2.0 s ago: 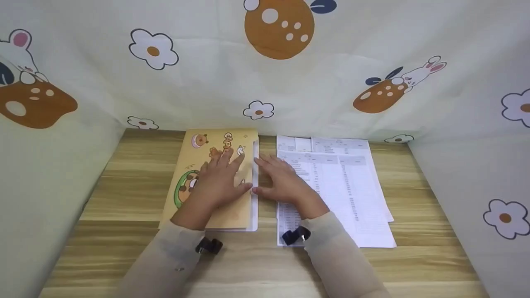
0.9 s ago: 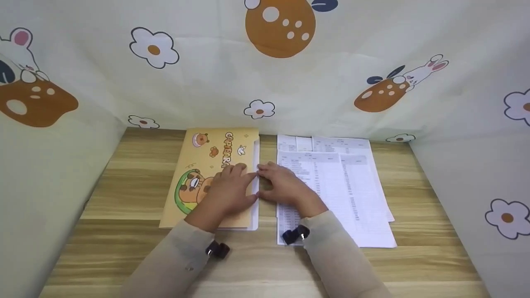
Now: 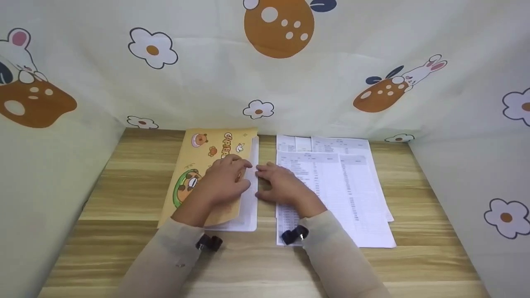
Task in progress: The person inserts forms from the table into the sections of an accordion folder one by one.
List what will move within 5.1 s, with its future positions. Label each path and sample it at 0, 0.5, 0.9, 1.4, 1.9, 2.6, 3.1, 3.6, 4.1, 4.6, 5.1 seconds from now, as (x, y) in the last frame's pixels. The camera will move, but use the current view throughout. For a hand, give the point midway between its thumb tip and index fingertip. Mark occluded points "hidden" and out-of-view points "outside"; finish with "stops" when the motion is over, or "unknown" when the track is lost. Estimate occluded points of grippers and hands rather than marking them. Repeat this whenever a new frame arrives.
yellow cartoon accordion folder: (214, 178) (216, 178) (216, 178) (218, 179) (221, 179) (225, 179) stops
left hand: (246, 175) (241, 171) (234, 167) (230, 155) (231, 148) (226, 141) (220, 137) (214, 137) (213, 138) (213, 138) (208, 137)

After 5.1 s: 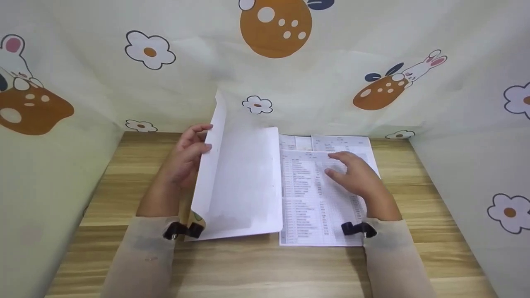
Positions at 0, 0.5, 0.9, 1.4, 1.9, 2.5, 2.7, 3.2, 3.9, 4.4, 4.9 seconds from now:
yellow cartoon accordion folder: (229, 180) (227, 178) (228, 178) (229, 178) (230, 179) (230, 179) (230, 180) (231, 179) (221, 184) (214, 185) (214, 185)
printed paper form: (312, 197) (312, 197) (313, 196) (315, 197) (315, 194) (324, 169) (326, 165) (322, 148) (297, 133) (274, 144) (264, 151)
left hand: (207, 139) (204, 137) (206, 137) (207, 138) (208, 138) (210, 139) (210, 139) (211, 138) (216, 136) stops
right hand: (324, 165) (338, 171) (335, 174) (332, 175) (339, 178) (353, 151) (357, 144) (358, 119) (332, 106) (305, 110) (290, 112)

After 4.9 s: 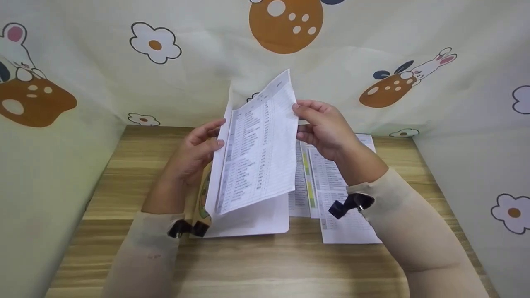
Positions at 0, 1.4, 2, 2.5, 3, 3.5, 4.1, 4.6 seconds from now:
yellow cartoon accordion folder: (216, 180) (234, 179) stops
printed paper form: (258, 150) (237, 162) stops
printed paper form: (341, 192) (341, 192) (341, 192) (341, 192) (341, 192) (341, 192) (356, 189) (355, 188)
right hand: (287, 108) (250, 136) (268, 135) (323, 145) (364, 162) (372, 171) (369, 181) (372, 181)

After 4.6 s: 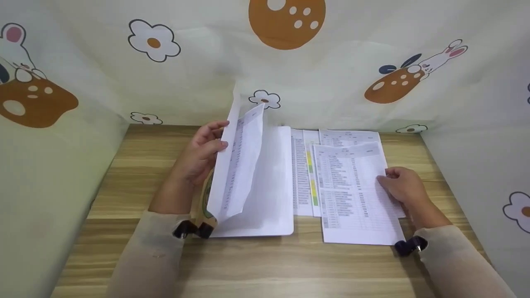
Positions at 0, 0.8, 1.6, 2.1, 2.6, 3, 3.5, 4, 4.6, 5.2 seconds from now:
yellow cartoon accordion folder: (236, 178) (236, 178) (237, 179) (237, 178) (226, 179) stops
printed paper form: (356, 191) (359, 187) hidden (322, 160) (299, 161) (290, 162) (283, 161) (281, 165) (272, 166) (270, 168)
right hand: (378, 178) (384, 170) (382, 148) (367, 140) (345, 139) (332, 137) (326, 138) (322, 140) (305, 141) (288, 145)

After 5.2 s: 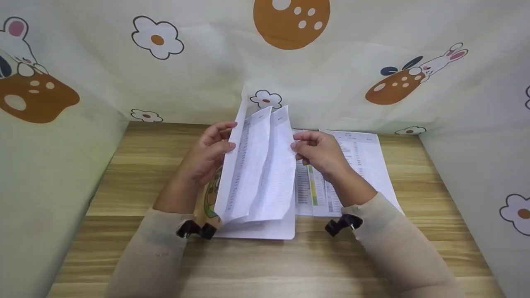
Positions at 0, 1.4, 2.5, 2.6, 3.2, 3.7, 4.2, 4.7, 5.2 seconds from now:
right hand: (289, 144) (281, 150) (365, 163) (366, 163) (370, 167) stops

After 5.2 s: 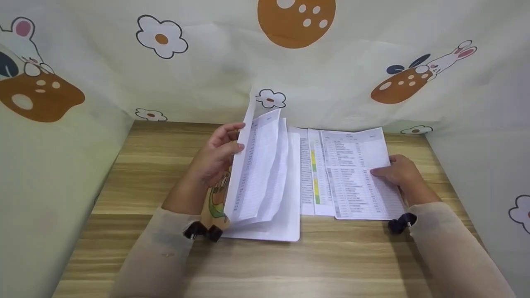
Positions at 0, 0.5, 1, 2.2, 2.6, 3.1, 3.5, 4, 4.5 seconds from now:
printed paper form: (359, 174) (363, 175) (363, 173) (350, 158) (334, 159) (321, 164) (310, 167) (307, 167) (298, 171)
right hand: (377, 169) (389, 168) (394, 164) (382, 149) (368, 149) (351, 155) (341, 158) (336, 160) (324, 158)

